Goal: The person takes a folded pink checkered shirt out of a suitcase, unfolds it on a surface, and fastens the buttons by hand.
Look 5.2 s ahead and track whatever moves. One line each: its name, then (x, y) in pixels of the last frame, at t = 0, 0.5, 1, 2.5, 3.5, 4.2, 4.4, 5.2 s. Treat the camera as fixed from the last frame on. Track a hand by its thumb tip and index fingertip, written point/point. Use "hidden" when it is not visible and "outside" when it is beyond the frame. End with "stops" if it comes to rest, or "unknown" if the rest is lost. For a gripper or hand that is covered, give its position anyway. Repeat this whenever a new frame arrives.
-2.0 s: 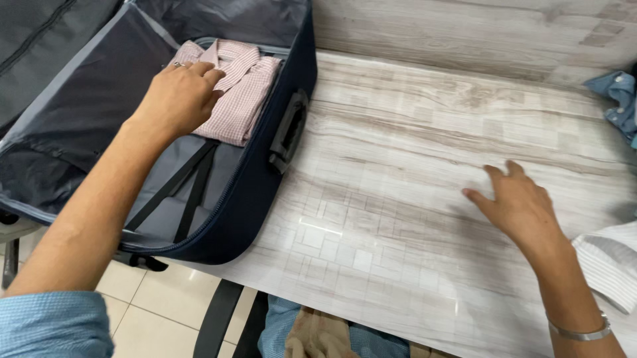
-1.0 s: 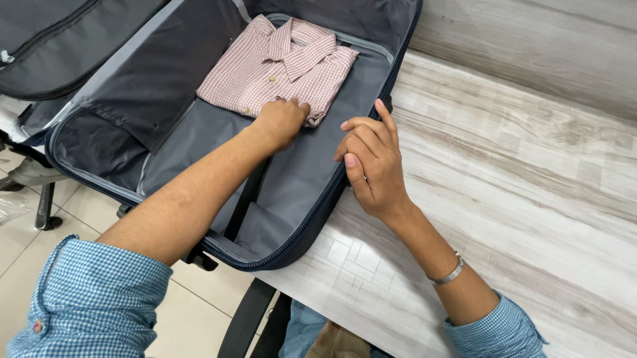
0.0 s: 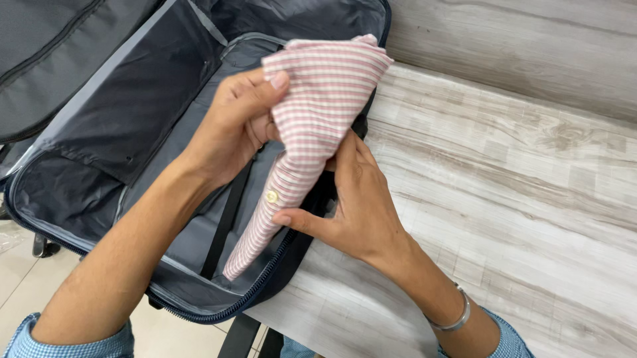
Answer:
pink checkered shirt: (314, 124) (354, 157) (368, 177) (433, 209) (498, 256) (471, 249) (470, 247) (480, 248)
left hand: (279, 79)/(313, 85) (298, 75)/(340, 79) (317, 91)/(346, 95) (354, 173)/(364, 164) (572, 329)/(573, 255) (417, 192)/(403, 179) (421, 198)/(395, 189) (462, 246)/(471, 227)
right hand: (277, 217)/(321, 123) (384, 143)/(353, 144) (424, 189)/(412, 190) (496, 233)/(511, 207) outside (432, 285)/(459, 231) (432, 283)/(458, 232) (446, 279)/(458, 235)

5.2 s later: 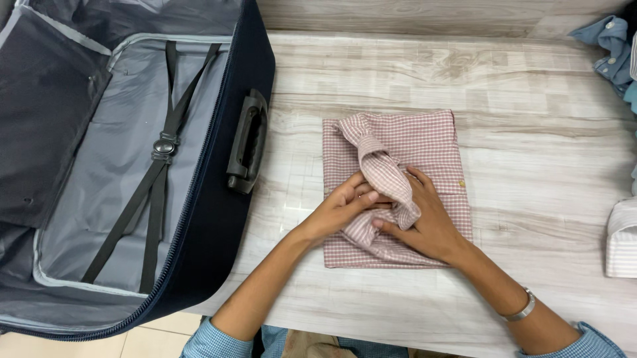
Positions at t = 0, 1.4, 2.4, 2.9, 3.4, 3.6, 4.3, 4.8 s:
pink checkered shirt: (396, 189) (429, 143) (445, 151) (488, 146) (501, 146) stops
left hand: (377, 193)/(386, 172) (358, 178)/(354, 145) (373, 191)/(372, 157) (395, 210)/(397, 179) (390, 209)/(393, 184) (390, 208)/(392, 184) (386, 201)/(389, 178) (392, 204)/(378, 163)
right hand: (373, 227)/(378, 182) (580, 126)/(552, 115) (431, 172)/(433, 135) (483, 138)/(486, 115) (438, 173)/(448, 136) (479, 144)/(496, 120) (486, 148)/(499, 124) (408, 193)/(403, 166)

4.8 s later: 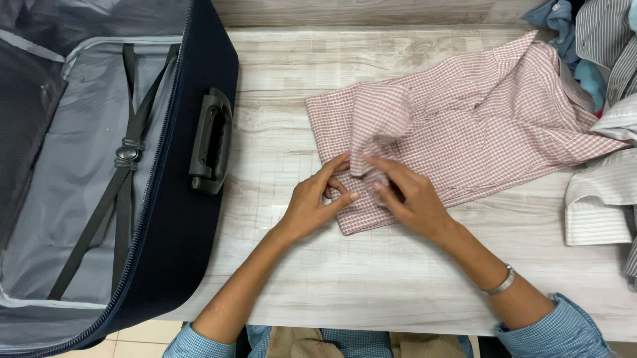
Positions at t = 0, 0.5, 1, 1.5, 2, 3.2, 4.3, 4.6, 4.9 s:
pink checkered shirt: (458, 134) (457, 137) (454, 135) (448, 135) (435, 131) (393, 160) (343, 189) (342, 198) (341, 192)
left hand: (359, 196)/(344, 156) (343, 185)/(343, 163) (350, 186)/(335, 155) (327, 166)/(317, 149) (316, 160)/(308, 143) (341, 169)/(342, 164) (362, 159)/(341, 128) (355, 151)/(335, 143) (346, 138)/(338, 123)
right hand: (374, 184)/(367, 158) (401, 163)/(393, 145) (371, 189)/(358, 161) (375, 180)/(369, 146) (422, 134)/(423, 114) (377, 177)/(389, 135) (365, 200)/(359, 223) (407, 143)/(398, 144) (375, 180)/(385, 136)

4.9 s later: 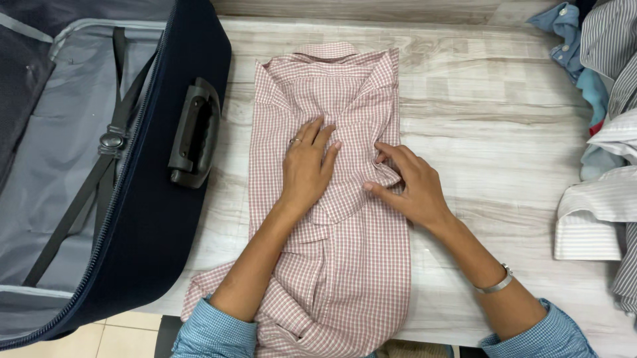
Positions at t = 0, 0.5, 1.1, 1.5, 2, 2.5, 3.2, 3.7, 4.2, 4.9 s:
pink checkered shirt: (328, 199) (330, 198) (354, 195) (355, 196) (361, 198) (402, 201) (408, 202) (400, 205) (395, 201) (366, 155)
left hand: (337, 143)/(330, 127) (327, 136)/(327, 126) (334, 142)/(329, 128) (340, 148)/(327, 128) (362, 168)/(342, 137) (416, 246)/(411, 196) (303, 156)/(324, 133) (241, 115)/(215, 66) (423, 212)/(437, 177) (380, 102)/(380, 75)
right hand: (364, 189)/(377, 144) (422, 149)/(413, 139) (570, 128)/(566, 121) (493, 121)/(492, 105) (400, 153)/(402, 125) (462, 138)/(462, 118) (468, 139)/(478, 118) (466, 141)/(475, 119) (464, 139)/(474, 118) (371, 201)/(366, 195)

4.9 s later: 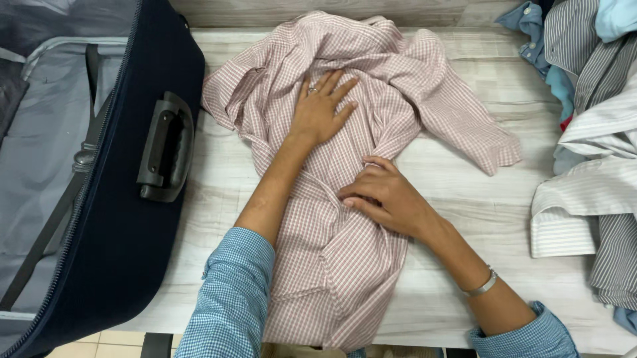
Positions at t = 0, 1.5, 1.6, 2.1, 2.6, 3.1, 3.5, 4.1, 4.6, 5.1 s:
pink checkered shirt: (343, 159) (352, 160) (351, 161) (356, 160) (357, 163) (359, 167) (351, 161) (368, 118) (380, 145) (363, 169)
left hand: (356, 105)/(356, 78) (303, 87)/(292, 70) (310, 99)/(305, 81) (332, 210)/(337, 191) (288, 230)/(292, 227) (317, 241)/(310, 241) (362, 201)/(361, 194) (289, 156)/(282, 132) (354, 205)/(332, 230) (327, 193)/(345, 212)
right hand: (347, 206)/(342, 199) (375, 163)/(379, 131) (383, 158)/(384, 129) (389, 152)/(388, 127) (390, 152)/(387, 128) (373, 168)/(379, 132) (343, 237)/(328, 180) (451, 135)/(451, 119) (405, 150)/(429, 107) (384, 189)/(381, 155)

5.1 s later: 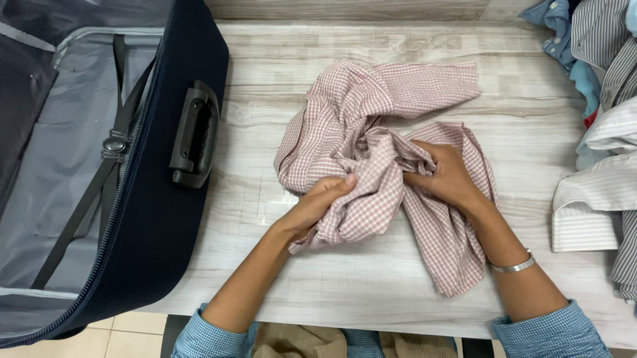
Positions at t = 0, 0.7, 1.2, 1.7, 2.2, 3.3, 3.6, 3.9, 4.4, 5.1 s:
pink checkered shirt: (383, 159) (368, 181) (484, 125) (406, 121) (428, 141) (370, 201) (426, 124) (390, 155) (397, 137) (346, 159)
left hand: (349, 181)/(366, 201) (324, 160)/(346, 143) (309, 139)/(293, 111) (349, 181)/(325, 125) (322, 171)/(323, 169) (226, 112)/(255, 88) (295, 132)/(281, 99) (370, 210)/(348, 153) (306, 145)/(312, 134) (272, 129)/(232, 102)
right hand: (404, 180)/(400, 146) (380, 196)/(381, 154) (437, 135)/(459, 85) (415, 161)/(428, 115) (457, 162)/(436, 135) (406, 194)/(381, 173) (473, 120)/(470, 91) (427, 166)/(409, 149) (467, 146)/(438, 122) (400, 213)/(383, 189)

